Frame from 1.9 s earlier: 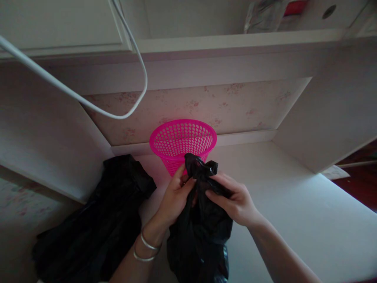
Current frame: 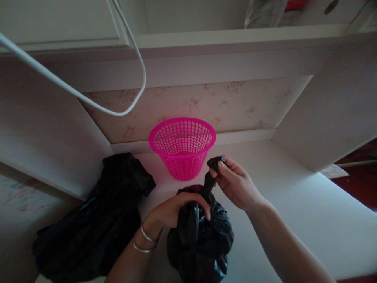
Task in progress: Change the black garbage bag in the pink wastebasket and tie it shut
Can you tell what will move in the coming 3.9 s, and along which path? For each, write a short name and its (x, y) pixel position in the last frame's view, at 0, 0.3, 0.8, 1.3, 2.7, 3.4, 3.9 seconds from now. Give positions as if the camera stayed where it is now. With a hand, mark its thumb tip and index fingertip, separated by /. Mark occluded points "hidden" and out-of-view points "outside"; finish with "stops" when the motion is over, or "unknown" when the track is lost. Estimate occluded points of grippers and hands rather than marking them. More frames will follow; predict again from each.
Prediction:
filled black garbage bag: (200, 237) (203, 237) (201, 235) (197, 240) (208, 244) (209, 231) (200, 243)
left hand: (209, 223)/(210, 222) (202, 203)/(200, 203) (197, 189)/(199, 190) (196, 183)/(197, 184) (207, 211)/(217, 208) (196, 237)/(197, 235) (200, 215)/(204, 189)
right hand: (217, 162)/(214, 169) (222, 158)/(219, 163) (218, 161)/(215, 165) (203, 218)/(193, 211) (215, 193)/(208, 187) (217, 170)/(214, 174) (209, 175)/(203, 176)

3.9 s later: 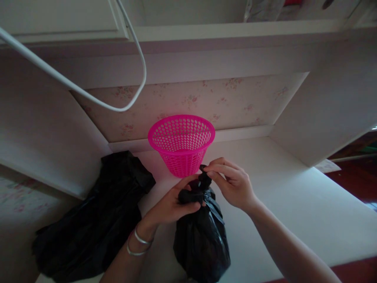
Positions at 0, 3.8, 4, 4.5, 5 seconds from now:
filled black garbage bag: (201, 236) (271, 175) stops
empty black garbage bag: (97, 220) (123, 217) (123, 217) (125, 221) (126, 221)
pink plastic wastebasket: (181, 145) (192, 163) stops
left hand: (201, 209)/(204, 184) (103, 211)/(101, 214) (99, 209)/(100, 213) unknown
right hand: (209, 170)/(203, 171) (217, 190)/(212, 178) (221, 209)/(218, 202) (162, 218)/(162, 198) (150, 251)/(137, 246)

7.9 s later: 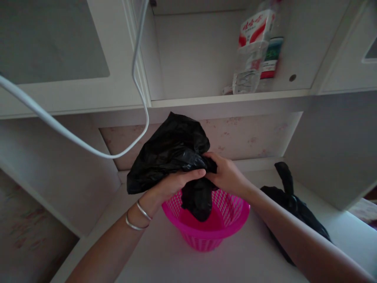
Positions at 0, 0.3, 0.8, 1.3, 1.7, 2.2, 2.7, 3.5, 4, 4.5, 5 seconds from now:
empty black garbage bag: (177, 157) (184, 150) (191, 174) (193, 180) (209, 207) (209, 203) (207, 194) (205, 201) (201, 220) (202, 230) (196, 221)
left hand: (201, 168)/(201, 163) (161, 148)/(164, 144) (168, 178)/(167, 162) (130, 174)/(156, 169) (155, 168)/(157, 178) (163, 192)/(164, 185) (153, 202)/(156, 183) (163, 171)/(165, 170) (164, 179)/(165, 180) (143, 199)/(140, 197) (192, 278)/outside
right hand: (204, 172)/(200, 156) (217, 175)/(213, 174) (225, 155)/(231, 153) (242, 153)/(237, 176) (228, 187)/(233, 187) (231, 181)/(228, 159) (254, 194)/(247, 168) (239, 170)/(231, 166) unknown

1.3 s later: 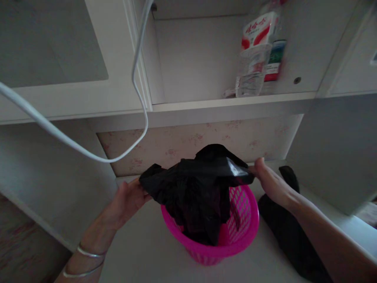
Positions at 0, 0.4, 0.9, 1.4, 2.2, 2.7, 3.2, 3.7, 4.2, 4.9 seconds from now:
empty black garbage bag: (197, 189) (215, 218) (215, 214) (212, 203) (209, 210) (206, 232) (208, 244) (202, 235) (192, 256) (191, 240)
left hand: (129, 184)/(157, 177) (156, 176)/(158, 186) (165, 203)/(166, 194) (154, 214)/(157, 191) (164, 179)/(165, 176) (166, 187)/(166, 188) (143, 210)/(139, 208) outside (142, 237)/(145, 250) outside
right hand: (249, 159)/(244, 183) (234, 195)/(239, 195) (237, 189)/(233, 165) (263, 203)/(253, 174) (245, 177)/(235, 172) unknown

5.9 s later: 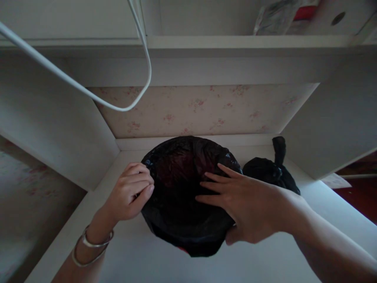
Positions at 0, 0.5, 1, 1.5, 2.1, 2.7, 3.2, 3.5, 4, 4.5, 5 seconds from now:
empty black garbage bag: (188, 195) (188, 185) (188, 190) (185, 192) (189, 195) (192, 178) (189, 191) (187, 183) (186, 182) (188, 174) (188, 180)
left hand: (152, 184)/(150, 196) (153, 185)/(159, 188) (159, 210)/(150, 225) (141, 178)/(144, 187) (164, 209)/(160, 224) (177, 220)/(181, 212) (149, 180)/(150, 192) (163, 201)/(171, 195) (153, 187)/(149, 199) (184, 216)/(186, 205) (160, 188)/(163, 195)
right hand: (227, 248)/(197, 201) (204, 265)/(176, 205) unknown

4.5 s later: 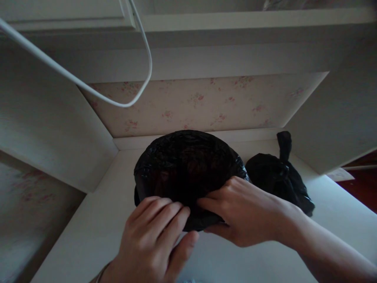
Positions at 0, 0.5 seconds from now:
left hand: (188, 227)/(189, 212) (160, 194)/(163, 202)
right hand: (208, 229)/(207, 215) (221, 215)/(224, 211)

